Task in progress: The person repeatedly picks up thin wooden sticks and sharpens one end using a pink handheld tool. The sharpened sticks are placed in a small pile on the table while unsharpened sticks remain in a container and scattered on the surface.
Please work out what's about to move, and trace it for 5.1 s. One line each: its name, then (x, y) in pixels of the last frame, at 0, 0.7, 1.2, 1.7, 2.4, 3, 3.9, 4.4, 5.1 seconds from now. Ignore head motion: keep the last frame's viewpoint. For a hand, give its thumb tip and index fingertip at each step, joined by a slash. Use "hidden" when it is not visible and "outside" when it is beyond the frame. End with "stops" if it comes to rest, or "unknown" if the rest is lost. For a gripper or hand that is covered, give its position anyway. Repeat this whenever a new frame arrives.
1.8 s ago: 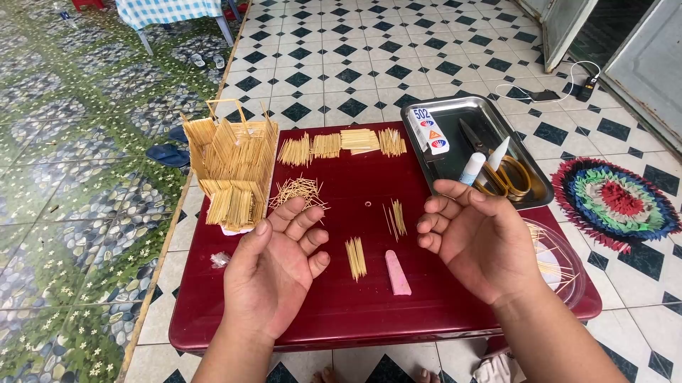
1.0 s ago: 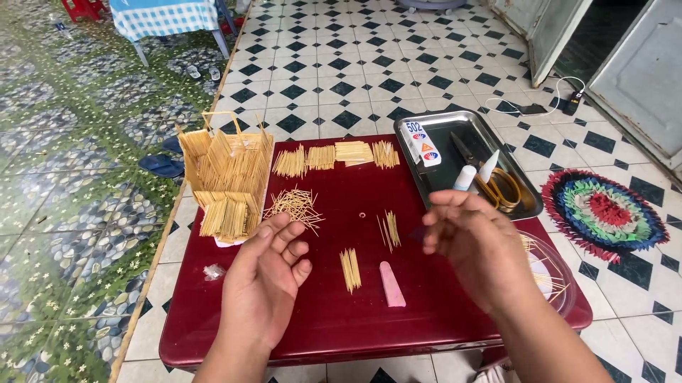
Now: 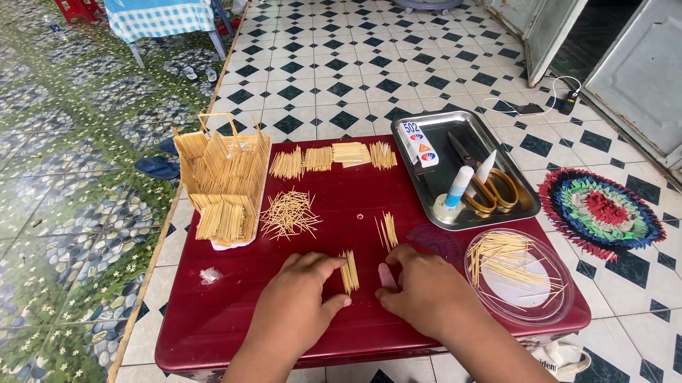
left hand: (348, 302)/(344, 258) (342, 274)/(340, 252) (338, 265)/(338, 245) (342, 267)/(343, 248) (328, 263)/(335, 248) (333, 264)/(339, 250) (354, 297)/(346, 264) (352, 289)/(349, 263) (344, 273)/(343, 254)
right hand: (378, 287)/(386, 268) (524, 230)/(521, 247) unknown

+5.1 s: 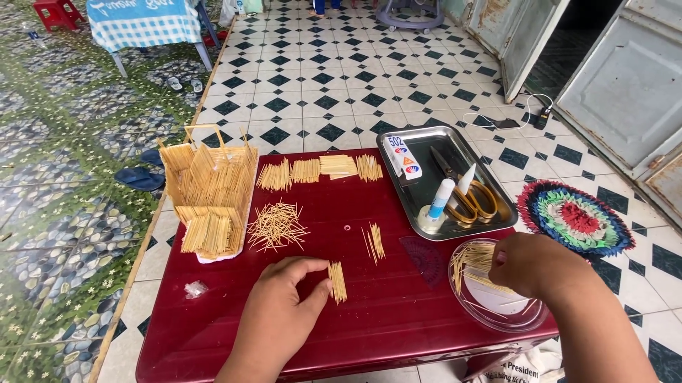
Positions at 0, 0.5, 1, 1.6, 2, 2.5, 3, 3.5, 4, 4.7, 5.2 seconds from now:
pink handheld sharpening file: hidden (394, 269) (399, 278) (379, 264) (363, 276) (365, 282) (378, 258) (375, 267) (366, 276) (369, 268) (367, 276)
thin wooden stick: hidden (363, 276) (338, 269) (339, 270) (344, 272) (349, 280) (347, 279) (347, 285) (341, 276) (347, 284) (345, 285)
left hand: (329, 283)/(328, 264) (362, 293)/(360, 270) (343, 281)/(347, 267) (345, 282)/(346, 273) (349, 285)/(352, 283) (352, 293)/(356, 292) (346, 290)/(356, 288) (347, 292)/(354, 295) (346, 283)/(352, 287) (349, 293)/(356, 294) (342, 290)/(356, 297)
right hand: (497, 270)/(499, 278) (362, 273)/(362, 272) (398, 264)/(362, 270) (379, 264)/(354, 243) (368, 282)/(356, 279) (367, 285)/(360, 285) (372, 268)/(366, 269) (371, 273)/(363, 267) (361, 284)/(356, 285) (367, 275)/(363, 276) (369, 278)/(367, 281)

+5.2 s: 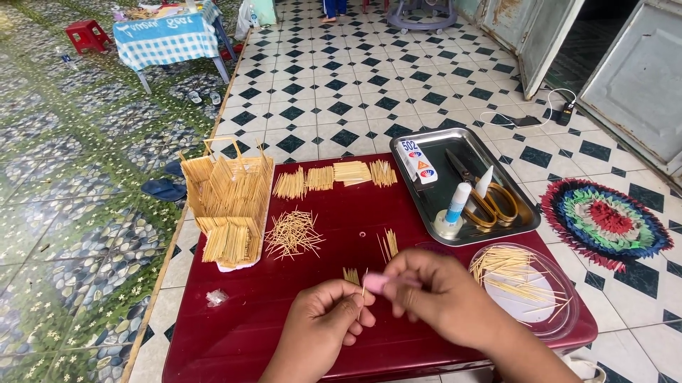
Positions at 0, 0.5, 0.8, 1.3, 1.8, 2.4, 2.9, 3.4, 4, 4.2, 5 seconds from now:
pink handheld sharpening file: (386, 284) (406, 278) (397, 294) (394, 296) (400, 294) (406, 288) (469, 246) (511, 262) (516, 252) (466, 245) (399, 269)
thin wooden stick: (363, 294) (366, 292) (369, 295) (370, 297) (365, 292) (322, 257) hidden hidden hidden hidden hidden
thin wooden stick: hidden hidden hidden hidden hidden hidden hidden hidden hidden (446, 279) (354, 277)
left hand: (361, 298)/(375, 305) (367, 298)/(378, 300) (371, 298)/(381, 301) (374, 298)/(380, 306) (365, 291)/(373, 298) (323, 265)/(332, 259) (315, 269)/(315, 251) (319, 270)/(325, 255) (322, 273)/(331, 258) (354, 285)/(364, 277) (360, 287)/(364, 287)
right hand: (387, 286)/(386, 289) (388, 304)/(385, 264) (366, 333)/(365, 268) (367, 329)/(368, 270) (369, 322)/(375, 272) (379, 296)/(378, 268) (463, 257)/(462, 255) (505, 274)/(522, 283) (503, 261)/(515, 267) (440, 262)/(441, 270) (391, 263)/(384, 271)

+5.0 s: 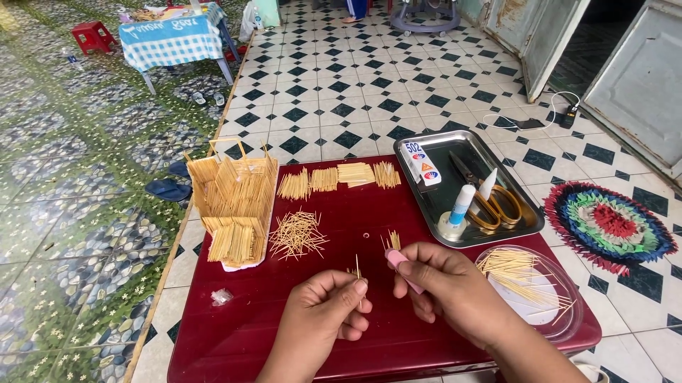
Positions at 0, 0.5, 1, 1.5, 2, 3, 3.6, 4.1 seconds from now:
pink handheld sharpening file: (404, 269) (382, 286) (388, 286) (389, 276) (392, 274) (388, 288) stops
thin wooden stick: (359, 277) (372, 285) (372, 287) (368, 290) stops
left hand: (365, 286)/(369, 287) (375, 299)/(376, 301) (373, 300)/(378, 302) (366, 296)/(379, 303) (363, 295)/(378, 305) (375, 298)/(379, 303) (373, 298)/(377, 312) (366, 299)/(380, 308)
right hand: (396, 263)/(389, 271) (385, 293)/(378, 298) (383, 292)/(385, 301) (383, 284)/(385, 295) (384, 281)/(387, 291) (383, 297)/(380, 304) (384, 295)/(381, 304) (386, 295)/(390, 308)

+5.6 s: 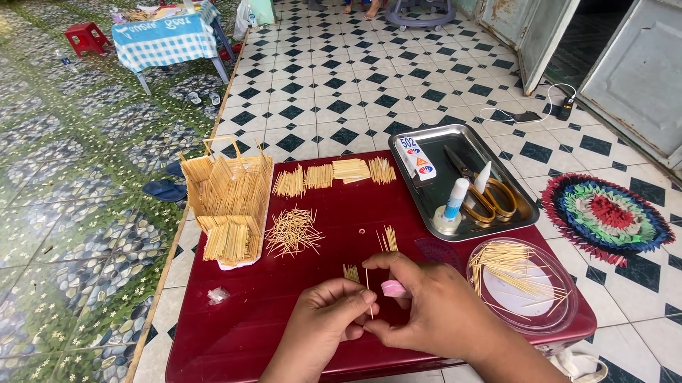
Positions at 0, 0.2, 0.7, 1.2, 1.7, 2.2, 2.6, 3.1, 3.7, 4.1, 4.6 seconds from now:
pink handheld sharpening file: (394, 288) (394, 289) (393, 287) (413, 270) (404, 279) (403, 280) (393, 290) (393, 291) (392, 291) (404, 276) (410, 270)
thin wooden stick: (370, 294) (370, 295) (370, 292) (360, 289) (363, 290) (361, 290) (365, 293) (367, 295) (365, 293) (332, 284) (346, 285)
left hand: (372, 293)/(373, 304) (372, 294)/(374, 304) (372, 293)/(374, 302) (366, 289)/(363, 298) (365, 290)/(370, 296) (367, 290)/(364, 298) (371, 294)/(368, 303) (370, 293)/(374, 302) (369, 292)/(368, 301) (335, 286)/(337, 291) (342, 291)/(350, 290)
right hand: (371, 327)/(367, 268) (370, 327)/(368, 269) (368, 327)/(368, 267) (384, 312)/(382, 246) (375, 324)/(373, 253) (374, 324)/(371, 254) (365, 341)/(360, 260) (365, 329)/(358, 266) (364, 334)/(362, 260) (379, 299)/(375, 249) (393, 282)/(382, 250)

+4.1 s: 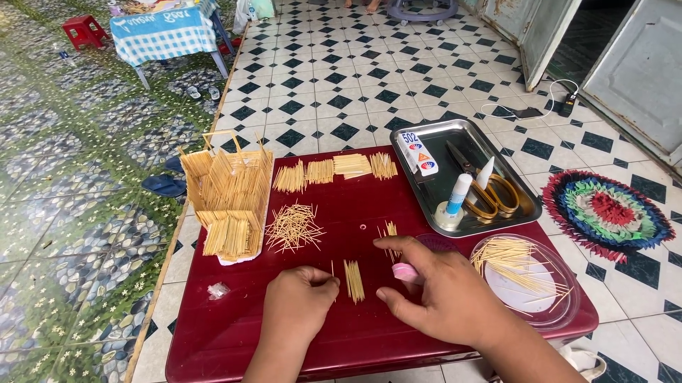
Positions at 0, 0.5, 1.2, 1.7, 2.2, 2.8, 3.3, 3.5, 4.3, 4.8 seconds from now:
pink handheld sharpening file: (406, 272) (412, 266) (498, 249) (445, 275) (418, 262) (416, 255) (414, 254) (413, 251) (417, 248) (424, 245)
translucent purple protractor: (440, 244) (440, 244) (440, 244) (436, 247) (420, 229) (422, 221) (429, 215) (426, 213) (419, 215) (420, 215)
small bunch of wooden sticks: (389, 238) (389, 238) (389, 238) (389, 238) (397, 236) (404, 228) (404, 223) stops
left hand: (336, 282)/(338, 287) (343, 287)/(351, 286) (345, 275)/(353, 278) (378, 292)/(369, 258) (399, 277)/(389, 249) (399, 256)/(396, 234) (396, 236)/(393, 232) (399, 234)/(395, 234) (399, 240)/(398, 231) (404, 240)/(399, 231)
right hand: (381, 295)/(377, 245) (395, 278)/(384, 246) (488, 267)/(506, 272) (441, 277)/(457, 295) (415, 268)/(421, 247) (414, 268)/(421, 242) (416, 265)/(413, 237) (415, 261)/(410, 236) (420, 255)/(420, 237) (432, 248)/(421, 237)

